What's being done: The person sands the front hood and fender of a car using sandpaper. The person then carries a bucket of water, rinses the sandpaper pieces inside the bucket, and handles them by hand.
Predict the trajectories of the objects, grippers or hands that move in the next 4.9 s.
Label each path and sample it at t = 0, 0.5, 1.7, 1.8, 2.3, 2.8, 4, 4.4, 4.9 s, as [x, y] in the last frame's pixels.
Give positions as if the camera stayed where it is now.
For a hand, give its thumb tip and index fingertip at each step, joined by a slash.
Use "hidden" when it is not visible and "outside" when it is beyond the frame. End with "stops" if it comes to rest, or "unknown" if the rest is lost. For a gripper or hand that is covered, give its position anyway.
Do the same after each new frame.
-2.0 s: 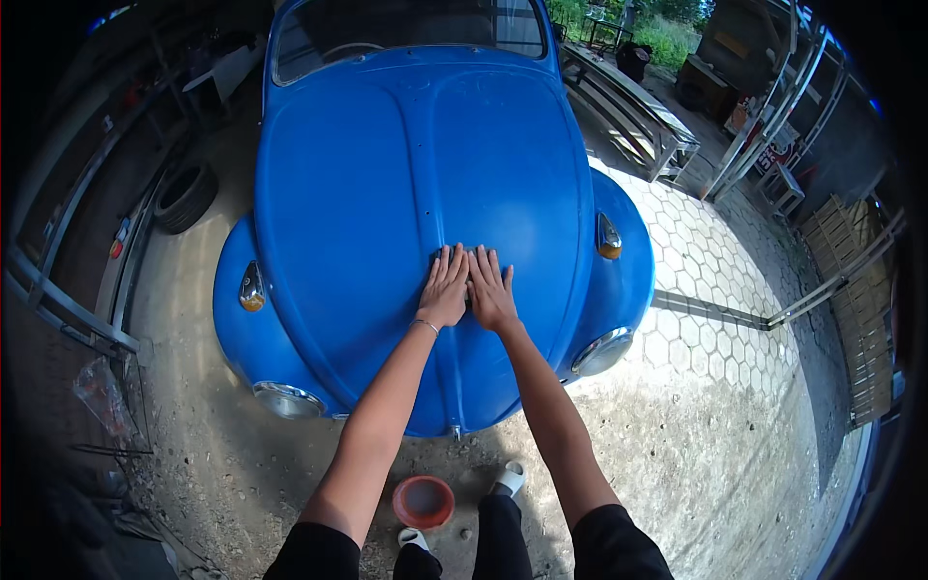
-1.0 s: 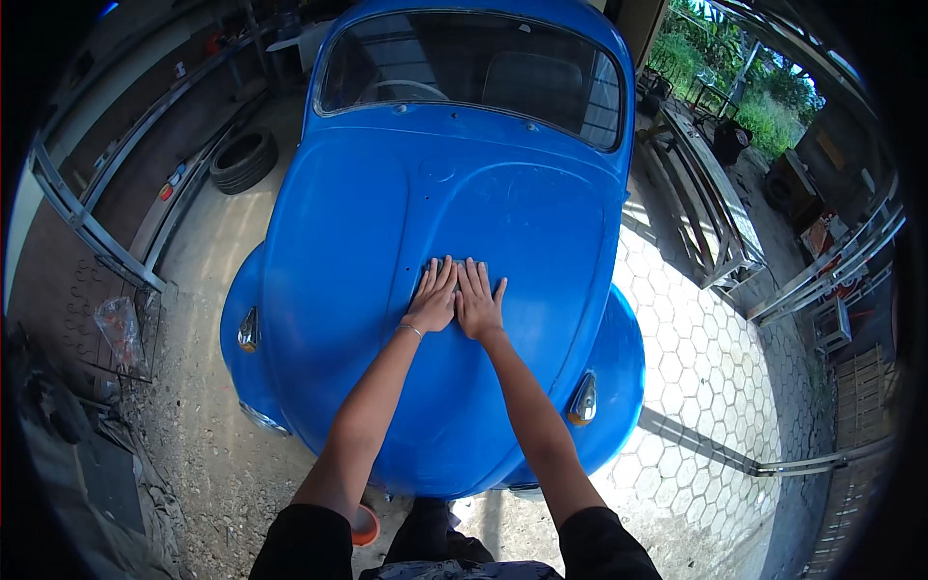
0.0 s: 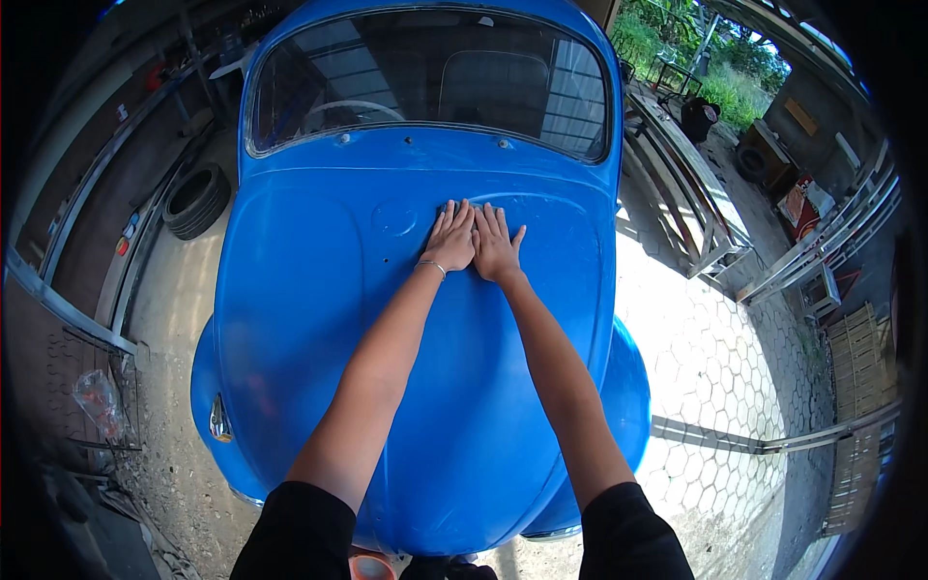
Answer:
gray sandpaper pad: [473, 232] [491, 266] [527, 223] [529, 217] [554, 252] [560, 248] [546, 390] [544, 284] [521, 393]
left hand: [472, 235]/[470, 207] [489, 273]/[490, 241] [530, 223]/[526, 199] [530, 220]/[526, 195] [562, 251]/[561, 226] [566, 251]/[566, 227] [541, 406]/[553, 377] [542, 292]/[547, 262] [516, 416]/[521, 385]
right hand: [475, 234]/[478, 210] [497, 273]/[501, 246] [532, 223]/[534, 203] [533, 219]/[535, 200] unknown

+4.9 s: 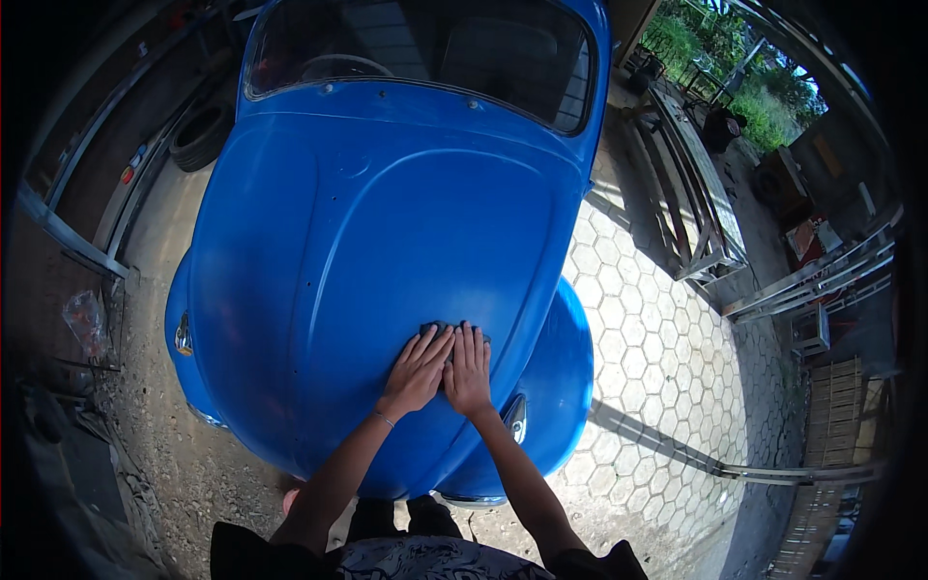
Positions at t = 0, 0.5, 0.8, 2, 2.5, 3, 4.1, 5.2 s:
gray sandpaper pad: [451, 345] [487, 230] [409, 307] [482, 363] [471, 359] [433, 412] [377, 409] [393, 426]
left hand: [442, 367]/[451, 336] [477, 245]/[487, 224] [383, 291]/[386, 260] [405, 368]/[407, 336] [412, 379]/[407, 346] [384, 410]/[384, 383] [341, 390]/[333, 358] [333, 388]/[327, 356]
right hand: [450, 363]/[461, 330] [486, 234]/[503, 216] [402, 306]/[413, 280] [479, 361]/[497, 340] [467, 362]/[481, 339] [428, 419]/[430, 392] [375, 409]/[389, 389] [390, 432]/[404, 410]

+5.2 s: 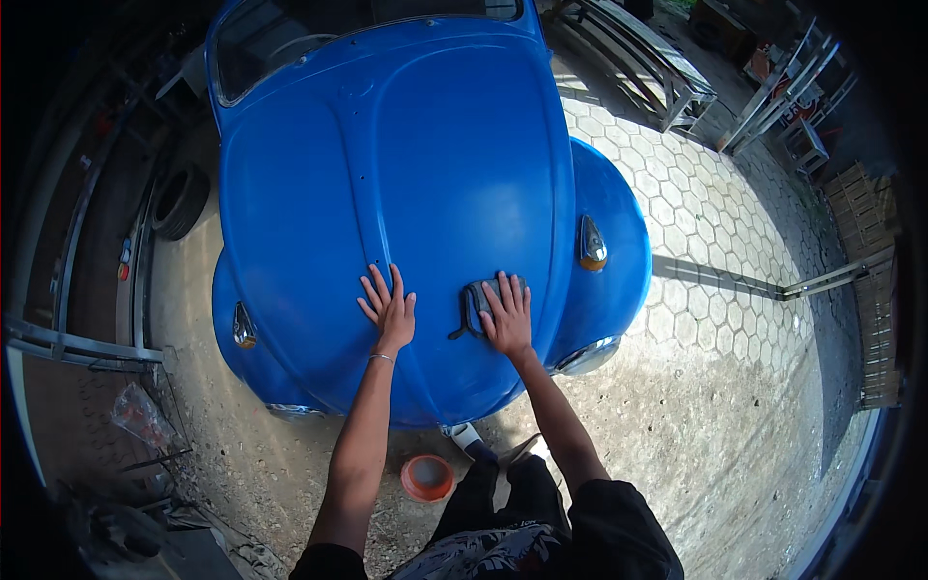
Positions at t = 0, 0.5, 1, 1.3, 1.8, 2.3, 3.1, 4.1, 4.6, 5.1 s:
gray sandpaper pad: [483, 304] [496, 296] [522, 224] [534, 169] [530, 162] [528, 274] [554, 241] [546, 193] [539, 160] [515, 70]
left hand: [411, 293]/[393, 266] [483, 301]/[488, 268] [513, 227]/[505, 192] [524, 160]/[516, 131] [528, 156]/[516, 130] [527, 279]/[520, 246] [558, 277]/[553, 244] [542, 216]/[534, 197] [558, 179]/[554, 163] [526, 81]/[521, 65]
right hand: [482, 312]/[487, 282] [497, 296]/[502, 267] [524, 223]/[517, 196] [534, 157]/[531, 135] [530, 154]/[530, 135] [525, 278]/[522, 250] [556, 249]/[554, 240] [548, 218]/[543, 192] [547, 176]/[547, 164] [521, 74]/[515, 58]

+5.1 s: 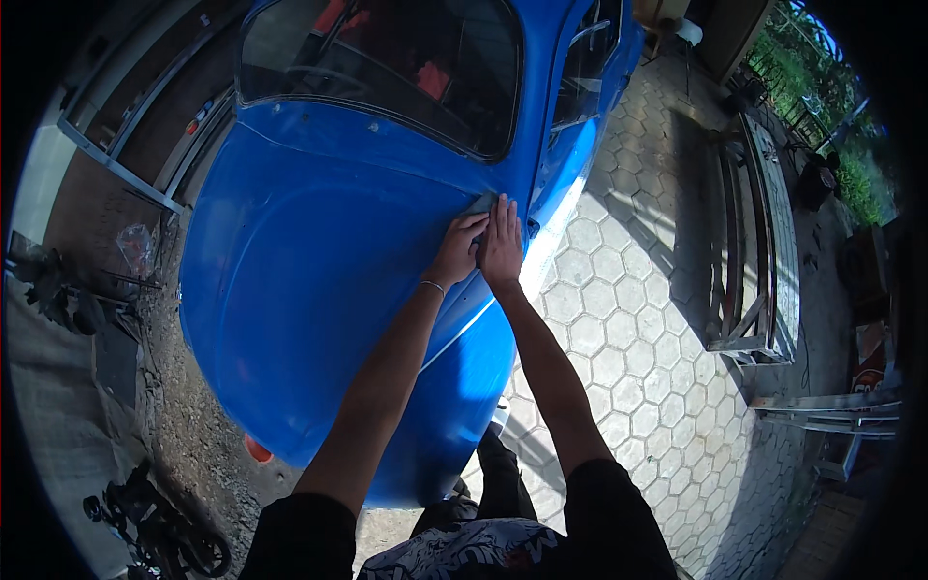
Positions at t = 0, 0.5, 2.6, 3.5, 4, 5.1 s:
gray sandpaper pad: [480, 222] [437, 284] [339, 190] [304, 184] [400, 195] [377, 165]
left hand: [480, 245]/[491, 220] [435, 320]/[442, 290] [353, 206]/[328, 189] [316, 199]/[294, 188] [422, 218]/[399, 196] [397, 193]/[381, 163]
right hand: [487, 229]/[497, 203] [442, 301]/[452, 269] [350, 197]/[329, 183] [308, 194]/[291, 183] [417, 206]/[395, 188] [396, 178]/[379, 155]

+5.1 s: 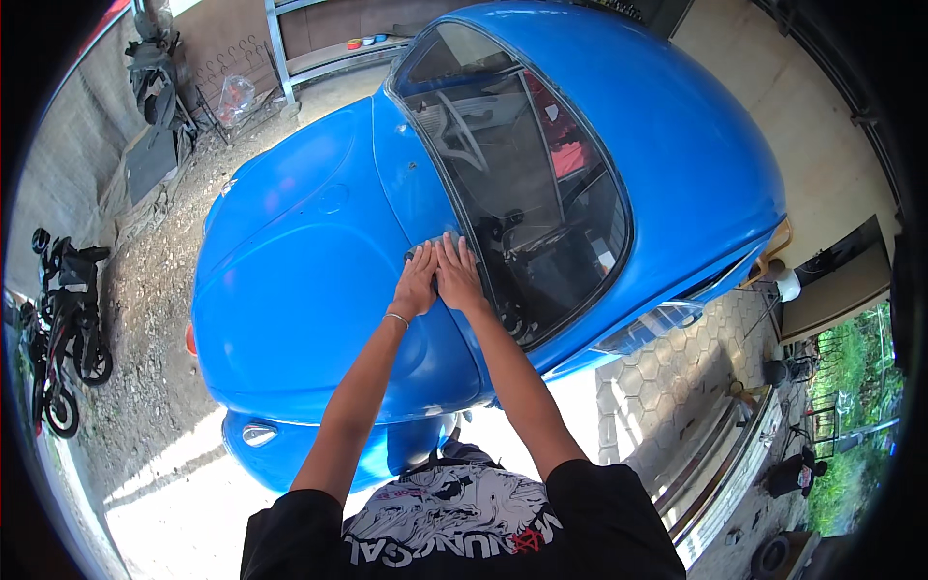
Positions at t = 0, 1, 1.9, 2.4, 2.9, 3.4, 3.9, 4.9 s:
gray sandpaper pad: [436, 255] [439, 261] [433, 254] [450, 320] [421, 259] [432, 324] [389, 208] [417, 207]
left hand: [435, 288]/[442, 255] [434, 294]/[441, 259] [432, 282]/[435, 252] [447, 355]/[450, 322] [419, 289]/[425, 258] [428, 354]/[431, 324] [390, 228]/[389, 203] [422, 226]/[425, 202]
right hand: [442, 279]/[444, 249] [441, 285]/[445, 255] [432, 276]/[438, 245] [451, 345]/[454, 314] [423, 284]/[427, 254] unknown

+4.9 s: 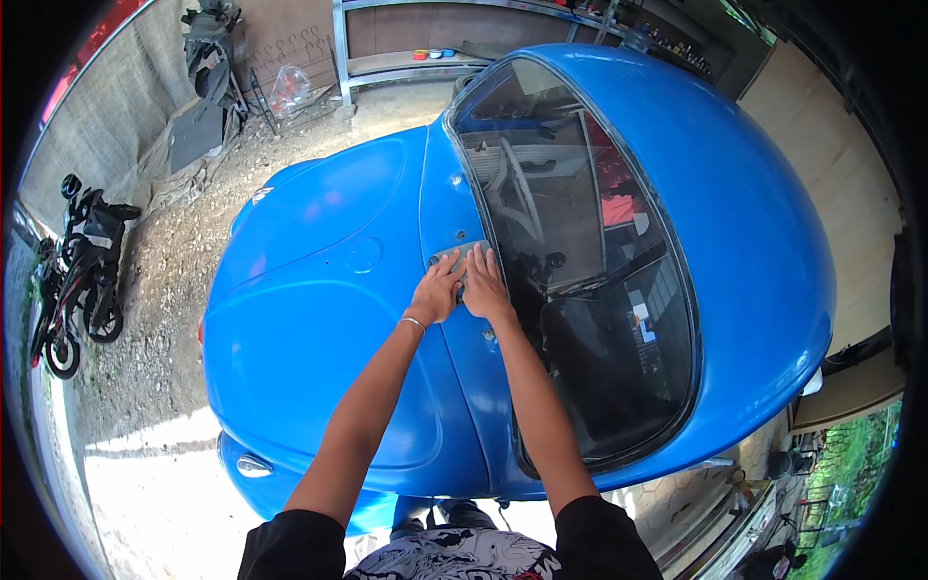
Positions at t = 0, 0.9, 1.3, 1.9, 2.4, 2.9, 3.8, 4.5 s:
gray sandpaper pad: [460, 264] [422, 233] [429, 213] [445, 203] [427, 231] [441, 341] [482, 440] [661, 401]
left hand: [461, 287]/[469, 260] [427, 261]/[424, 231] [435, 236]/[434, 210] [449, 221]/[449, 199] [432, 258]/[428, 229] [437, 375]/[445, 344] [470, 465]/[491, 445] [638, 424]/[660, 406]
right hand: [468, 283]/[474, 252] [425, 250]/[427, 221] [436, 224]/[437, 199] [449, 214]/[454, 192] [429, 242]/[430, 219] [446, 364]/[452, 333] [485, 464]/[494, 444] [649, 430]/[664, 409]

